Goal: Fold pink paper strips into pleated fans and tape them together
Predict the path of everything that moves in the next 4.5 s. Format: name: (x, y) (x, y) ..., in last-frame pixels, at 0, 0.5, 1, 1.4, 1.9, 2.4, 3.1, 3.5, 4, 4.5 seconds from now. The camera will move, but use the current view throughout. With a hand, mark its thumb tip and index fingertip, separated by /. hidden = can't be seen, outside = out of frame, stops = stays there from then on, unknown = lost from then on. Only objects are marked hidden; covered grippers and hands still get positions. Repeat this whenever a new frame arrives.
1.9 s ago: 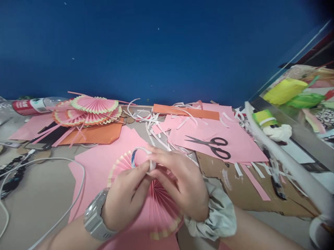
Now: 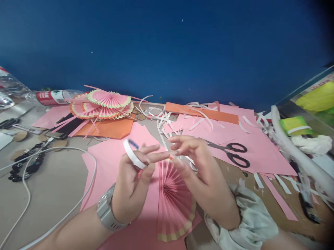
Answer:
white tape roll: (135, 153) (168, 155) (181, 146) (170, 135) (157, 131) (155, 141) stops
pink pleated fan with yellow edge: (130, 164) (130, 164) (130, 164) (130, 164) (135, 190) (135, 186) (139, 160) (138, 160) (132, 161) (135, 144)
left hand: (151, 165)/(152, 163) (158, 167)/(153, 155) (154, 158)/(155, 161) (154, 159)/(152, 167) (152, 152)/(149, 156) (154, 166)/(140, 140) (140, 170)/(145, 149) (140, 169)/(145, 148) (138, 169)/(142, 150) (122, 147)/(129, 144)
right hand: (174, 161)/(178, 157) (183, 169)/(177, 174) (198, 161)/(191, 167) (176, 145)/(172, 145) (157, 147)/(149, 139) (154, 148)/(154, 150) (147, 165)/(147, 166) (148, 165)/(147, 167) (144, 163)/(142, 167) (153, 141)/(151, 148)

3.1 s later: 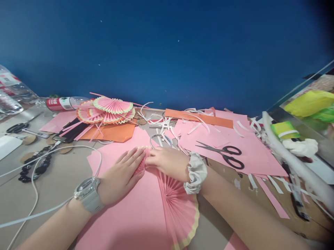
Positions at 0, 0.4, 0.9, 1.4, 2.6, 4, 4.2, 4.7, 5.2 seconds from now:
white tape roll: (161, 141) (161, 141) (161, 141) (161, 141) (150, 150) (151, 149) (151, 154) (152, 157) (151, 159)
pink pleated fan with yellow edge: (141, 162) (140, 161) (135, 163) (137, 146) (132, 155) (131, 151) (130, 146) (137, 148) (137, 149)
left hand: (142, 171)/(147, 151) (142, 170)/(146, 151) (141, 170)/(144, 153) (126, 150)/(132, 147) (127, 149)/(136, 149) (127, 136)/(133, 145) (133, 137)/(136, 137) (138, 148)/(146, 139) (139, 155)/(143, 138)
right hand: (148, 166)/(149, 168) (150, 166)/(149, 169) (146, 164)/(144, 168) (154, 144)/(153, 150) (138, 161)/(139, 167) (139, 159)/(137, 167) (140, 155)/(138, 163) (142, 149)/(141, 156) (141, 149)/(141, 158)

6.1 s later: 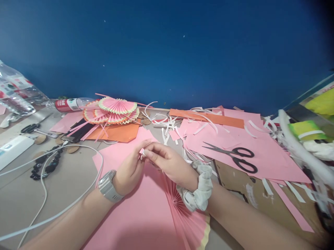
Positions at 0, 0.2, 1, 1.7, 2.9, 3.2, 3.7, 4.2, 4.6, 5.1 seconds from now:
white tape roll: hidden hidden hidden (150, 163) (153, 154) (152, 153) (150, 160) (153, 145) (154, 154) hidden
pink pleated fan with yellow edge: (142, 152) (142, 153) (143, 155) (141, 159) (134, 153) (129, 147) (131, 144) (128, 145) (128, 144) (136, 154)
left hand: (144, 155)/(151, 140) (143, 156)/(151, 141) (143, 157)/(152, 142) (138, 150)/(149, 142) (123, 142)/(136, 134) (116, 135)/(128, 133) (115, 134)/(127, 132) (111, 137)/(125, 133) (112, 136)/(125, 132) (126, 146)/(137, 138)
right hand: (145, 151)/(145, 160) (144, 151)/(145, 160) (144, 152)/(146, 162) (150, 144)/(136, 159) (144, 165)/(157, 173) (147, 158)/(159, 167) (152, 148)/(161, 160) (153, 148)/(159, 153) (150, 154)/(153, 149) (140, 153)/(143, 157)

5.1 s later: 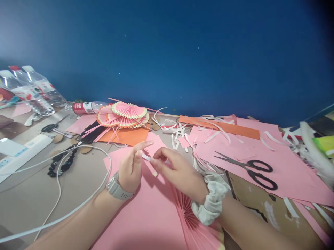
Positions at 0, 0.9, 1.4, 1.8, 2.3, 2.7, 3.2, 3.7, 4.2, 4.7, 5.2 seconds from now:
pink pleated fan with yellow edge: (148, 160) (150, 155) (148, 155) (150, 157) (149, 157) (150, 157) (150, 159) (151, 157) (150, 151) (152, 154) (152, 155)
left hand: (140, 151)/(150, 143) (140, 144)/(150, 143) (139, 144)/(150, 143) (140, 144)/(151, 144) (143, 144)/(155, 145) (143, 145)/(155, 145) (144, 145)/(157, 148) (150, 153)/(153, 147) (144, 145)/(150, 146) (147, 144)/(152, 147) (148, 145)/(153, 149)
right hand: (153, 159)/(155, 163) (160, 161)/(159, 164) (161, 165)/(159, 166) (154, 165)/(157, 167) (155, 166)/(156, 168) (154, 163)/(152, 168) (154, 165)/(148, 167) (155, 162)/(146, 156) (156, 159)/(148, 154) (160, 159)/(155, 164) (159, 160)/(160, 167)

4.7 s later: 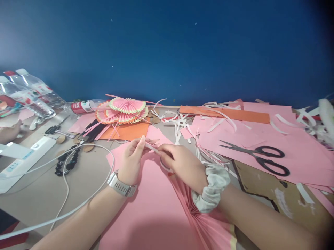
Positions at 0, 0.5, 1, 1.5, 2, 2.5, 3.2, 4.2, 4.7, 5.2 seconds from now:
left hand: (145, 138)/(151, 140) (147, 139)/(153, 143) (145, 140)/(153, 143) (147, 140)/(156, 142) (151, 143)/(154, 142) (158, 150)/(157, 144) (149, 144)/(159, 143) (146, 142)/(156, 141) stops
right hand: (160, 152)/(156, 157) (160, 153)/(161, 160) (161, 149)/(164, 158) (162, 150)/(166, 158) (159, 151)/(161, 161) (162, 150)/(160, 156) (159, 154)/(152, 156) (160, 153)/(164, 163) (160, 153)/(164, 162) (159, 150)/(166, 161)

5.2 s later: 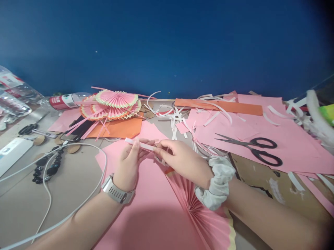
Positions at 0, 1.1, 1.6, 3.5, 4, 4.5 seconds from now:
pink pleated fan with yellow edge: (140, 144) (138, 144) (135, 142) (127, 134) (138, 140) (142, 137)
black scissors: (249, 146) (249, 146) (249, 146) hidden (258, 147) (258, 147)
left hand: (139, 138)/(150, 141) (143, 140)/(151, 138) (148, 143)/(158, 140) (140, 137)/(145, 134) (150, 143)/(150, 144) (136, 135)/(140, 146)
right hand: (155, 148)/(163, 159) (153, 146)/(155, 158) (157, 143)/(158, 156) unknown

